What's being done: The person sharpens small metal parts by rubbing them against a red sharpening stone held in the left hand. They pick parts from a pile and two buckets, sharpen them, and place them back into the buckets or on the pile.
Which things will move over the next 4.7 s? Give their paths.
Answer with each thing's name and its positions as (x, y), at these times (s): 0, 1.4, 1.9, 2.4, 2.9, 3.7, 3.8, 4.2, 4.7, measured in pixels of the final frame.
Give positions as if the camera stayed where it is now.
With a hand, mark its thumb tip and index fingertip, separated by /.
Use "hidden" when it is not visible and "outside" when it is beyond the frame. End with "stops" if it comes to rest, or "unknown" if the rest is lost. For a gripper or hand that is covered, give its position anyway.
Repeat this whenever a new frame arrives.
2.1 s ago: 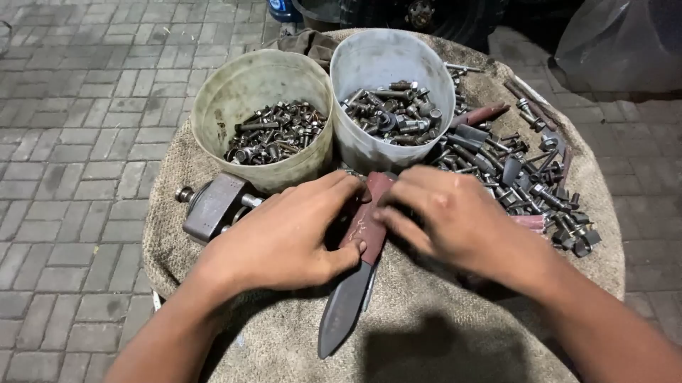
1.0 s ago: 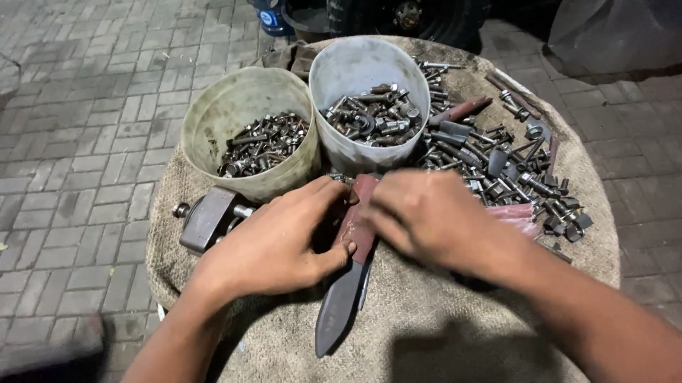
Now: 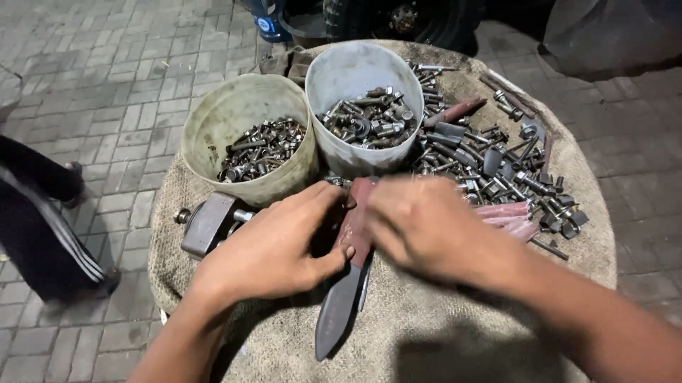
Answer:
left hand: (349, 250)/(348, 211) (346, 251)/(345, 221) (349, 253)/(345, 194) (348, 254)/(349, 198) (350, 252)/(349, 203) (347, 256)/(345, 208) (345, 256)/(347, 214) (349, 258)/(345, 211) (347, 251)/(365, 208)
right hand: (370, 214)/(377, 226) (351, 236)/(372, 237) (369, 212)/(378, 231) (367, 203)/(382, 219) (365, 201)/(376, 201) (371, 190)/(379, 182) (370, 197)/(377, 197) (401, 176)/(394, 205) (398, 174)/(397, 210)

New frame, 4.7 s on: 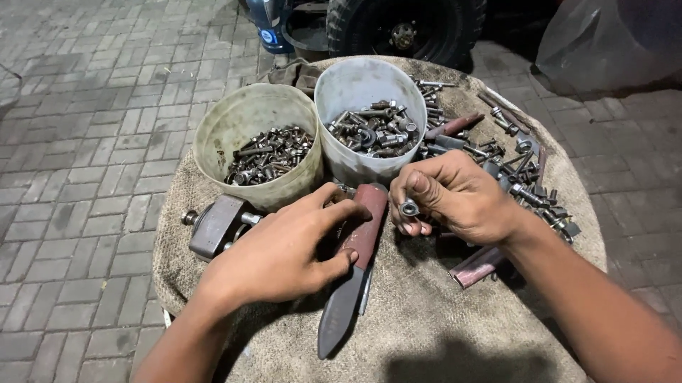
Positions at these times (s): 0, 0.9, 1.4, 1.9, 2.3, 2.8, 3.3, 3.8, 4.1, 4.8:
left hand: (354, 255)/(371, 214) (358, 258)/(359, 214) (358, 259)/(357, 212) (357, 265)/(354, 209) (357, 265)/(356, 207) (358, 266)/(352, 211) (359, 264)/(354, 219) (356, 264)/(352, 222) (356, 267)/(353, 215) (357, 265)/(356, 226)
right hand: (406, 182)/(402, 216) (368, 249)/(360, 235) (361, 241)/(363, 238) (369, 231)/(367, 234) (374, 218)/(375, 219) (369, 231)/(369, 234) (355, 252)/(365, 249) (360, 249)/(371, 246) (368, 233)/(369, 236) (351, 255)/(361, 247)

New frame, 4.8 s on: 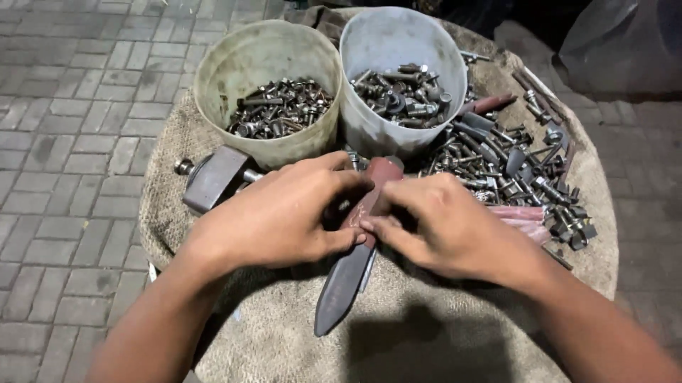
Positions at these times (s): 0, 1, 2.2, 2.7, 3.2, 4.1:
left hand: (371, 239)/(372, 196) (371, 239)/(370, 197) (374, 237)/(376, 190) (374, 241)/(378, 188) (371, 245)/(371, 189) (371, 246)/(376, 181)
right hand: (364, 228)/(376, 221) (366, 226)/(374, 224) (380, 197)/(371, 193) (388, 200)/(381, 208) (383, 198)/(381, 204) (422, 171)/(418, 172)

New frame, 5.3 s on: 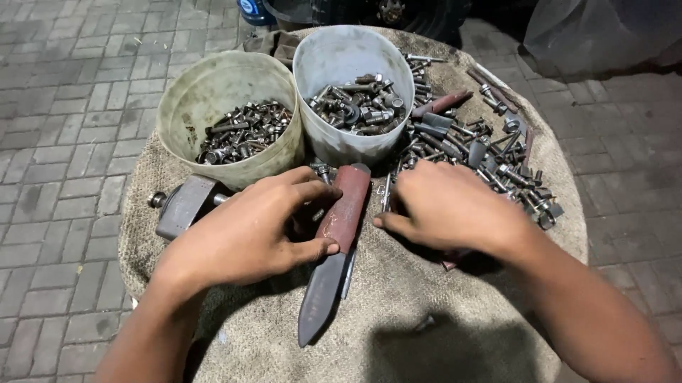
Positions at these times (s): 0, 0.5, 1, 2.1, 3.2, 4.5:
long thin silver bolt: (387, 194) (378, 191) (352, 210) (352, 182) (340, 217) (345, 188)
left hand: (340, 250)/(339, 193) (342, 255)/(340, 192) (336, 246)/(338, 200) (326, 251)/(329, 183) (331, 248)/(318, 173) (332, 252)/(336, 182)
right hand: (379, 223)/(423, 228) (389, 227)/(410, 229) (385, 219)/(414, 222) (384, 202)/(399, 231) (381, 240)/(390, 263) (401, 202)/(371, 183)

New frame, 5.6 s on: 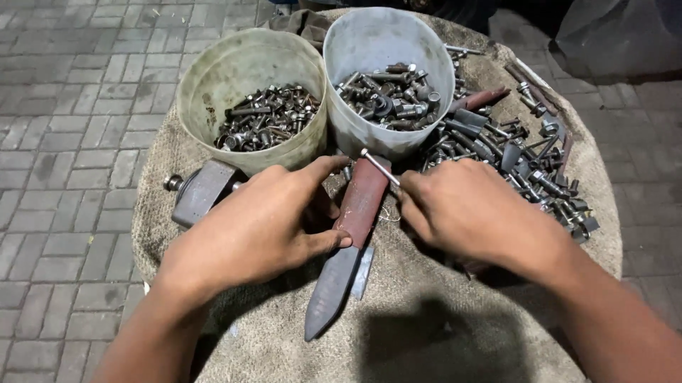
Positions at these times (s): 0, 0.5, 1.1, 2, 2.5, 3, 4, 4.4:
long thin silver bolt: (380, 168) (378, 175) (366, 205) (376, 185) (375, 195) (375, 191) (378, 213) (374, 213)
left hand: (350, 243)/(356, 161) (344, 245)/(355, 177) (346, 246)/(353, 178) (351, 248)/(353, 175) (351, 245)/(353, 175) (354, 248)/(358, 172) (354, 248)/(366, 197) (353, 244)/(364, 200)
right hand: (401, 195)/(412, 213) (398, 201)/(401, 202) (399, 239)/(419, 251) (400, 216)/(408, 238) (403, 224)/(420, 252) (399, 221)/(414, 246) (388, 236)/(399, 244) (389, 228)/(415, 244)

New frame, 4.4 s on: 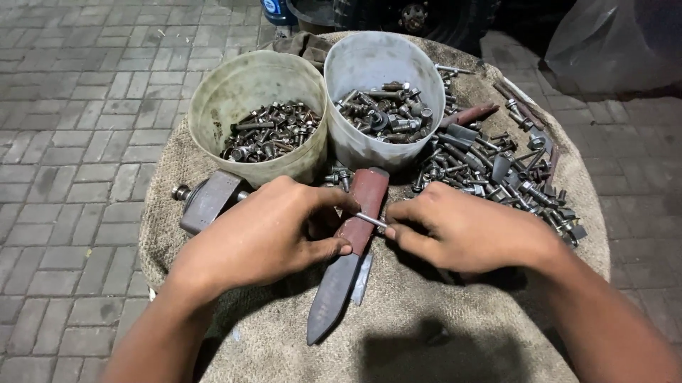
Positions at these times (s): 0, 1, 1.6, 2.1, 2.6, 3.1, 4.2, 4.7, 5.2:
long thin silver bolt: (371, 220) (363, 218) (381, 187) (375, 191) (376, 190) (374, 196) (379, 198) (368, 216) (391, 175)
left hand: (351, 249)/(361, 207) (350, 254)/(352, 182) (349, 255)/(354, 183) (349, 255)/(354, 181) (352, 255)/(356, 185) (351, 255)/(352, 180) (351, 253)/(357, 186) (352, 257)/(358, 190) (354, 260)/(354, 184)
right hand: (385, 235)/(409, 249) (385, 236)/(393, 252) (396, 215)/(412, 233) (394, 211)/(401, 225) (394, 212)/(415, 235) (403, 209)/(416, 236) (399, 237)/(398, 254) (408, 240)/(427, 262) (408, 203)/(424, 217)

